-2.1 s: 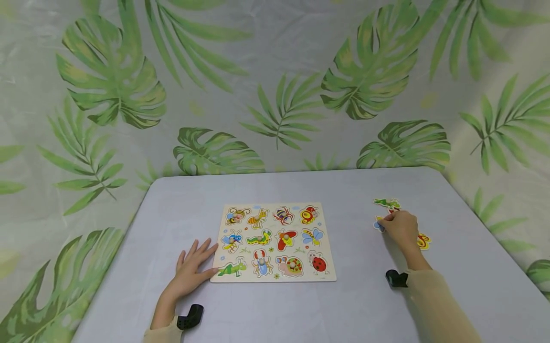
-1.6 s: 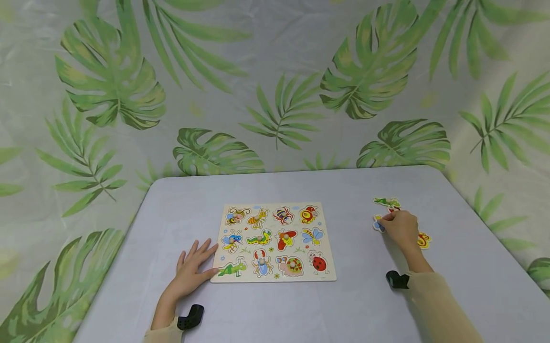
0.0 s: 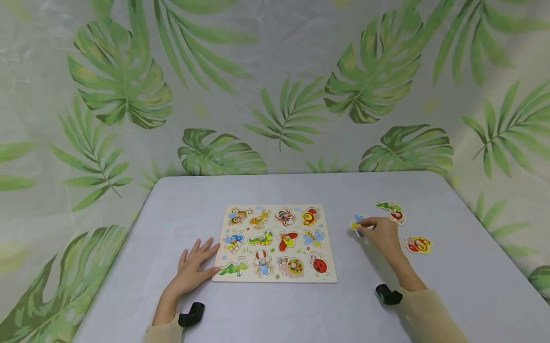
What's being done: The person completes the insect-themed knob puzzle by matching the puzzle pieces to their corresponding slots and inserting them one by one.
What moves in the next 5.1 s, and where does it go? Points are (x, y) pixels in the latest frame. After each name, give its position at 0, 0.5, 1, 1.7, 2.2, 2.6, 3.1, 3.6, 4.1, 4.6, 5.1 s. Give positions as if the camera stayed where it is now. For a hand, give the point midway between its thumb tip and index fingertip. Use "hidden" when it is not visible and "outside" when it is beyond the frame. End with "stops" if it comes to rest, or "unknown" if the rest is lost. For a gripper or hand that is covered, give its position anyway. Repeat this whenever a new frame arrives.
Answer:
blue dragonfly puzzle piece: (357, 225) (347, 226) (335, 231) (322, 236) (319, 237) (315, 237) stops
right hand: (361, 225) (352, 226) (342, 232) (328, 235) (323, 236) (320, 238) (317, 239) (315, 239) (317, 238) (317, 237) (322, 236)

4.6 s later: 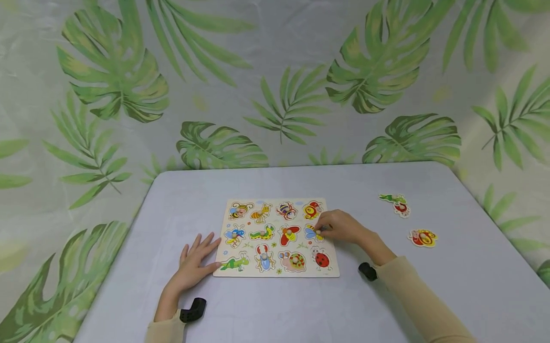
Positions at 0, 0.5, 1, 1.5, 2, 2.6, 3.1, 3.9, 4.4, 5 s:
right hand: (319, 232) (325, 231) (336, 228) (350, 220) (358, 215) (372, 207) (386, 199) (399, 196) stops

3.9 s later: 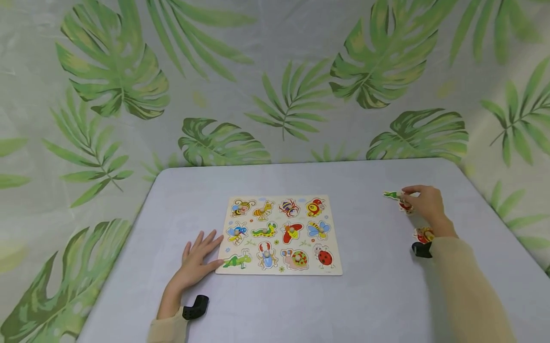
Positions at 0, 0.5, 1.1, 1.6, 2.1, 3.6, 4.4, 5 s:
green mantis puzzle piece: (397, 195) (396, 195) (394, 196) (394, 195) (392, 195) (364, 203) (349, 209) (334, 214)
right hand: (403, 193) (404, 197) (401, 196) (401, 196) (399, 195) (372, 202) (357, 208) (343, 213)

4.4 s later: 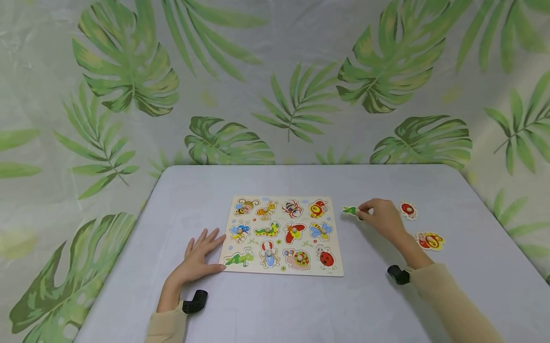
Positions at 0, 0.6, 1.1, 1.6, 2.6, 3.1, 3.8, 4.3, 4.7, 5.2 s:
green mantis puzzle piece: (353, 211) (338, 215) (328, 218) (317, 222) (296, 230) (287, 233) (273, 240) (262, 244) (254, 248) (246, 253)
right hand: (360, 211) (346, 215) (335, 219) (324, 224) (304, 231) (295, 234) (283, 239) (272, 243) (264, 246) (256, 249)

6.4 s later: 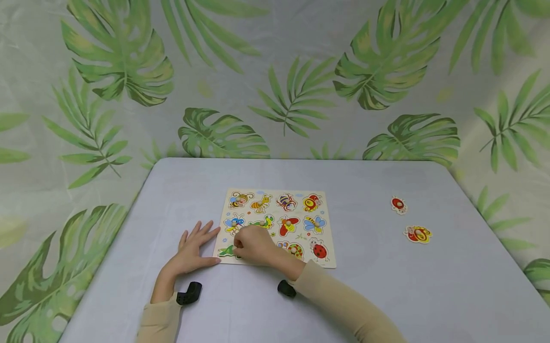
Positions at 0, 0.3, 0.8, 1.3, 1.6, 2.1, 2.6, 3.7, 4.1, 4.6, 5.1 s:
right hand: (241, 249) (239, 249) (240, 249) (248, 245) (252, 240) (269, 229) (290, 220) (337, 208) (350, 208) (368, 208) (382, 208)

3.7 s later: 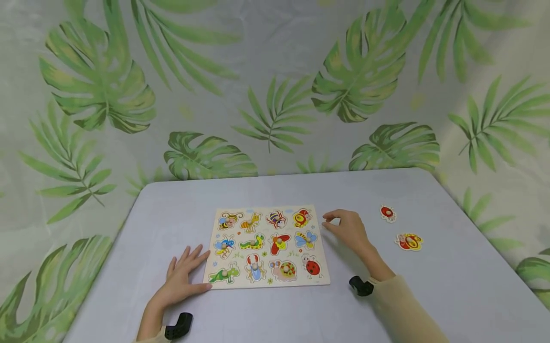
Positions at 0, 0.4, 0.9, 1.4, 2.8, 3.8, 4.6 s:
red ladybug puzzle piece: (388, 212) (388, 212) (388, 212) (388, 212) (387, 213) (384, 222) (372, 230)
right hand: (326, 220) (340, 218) (358, 217) (372, 216) (388, 213) (385, 222) (375, 228)

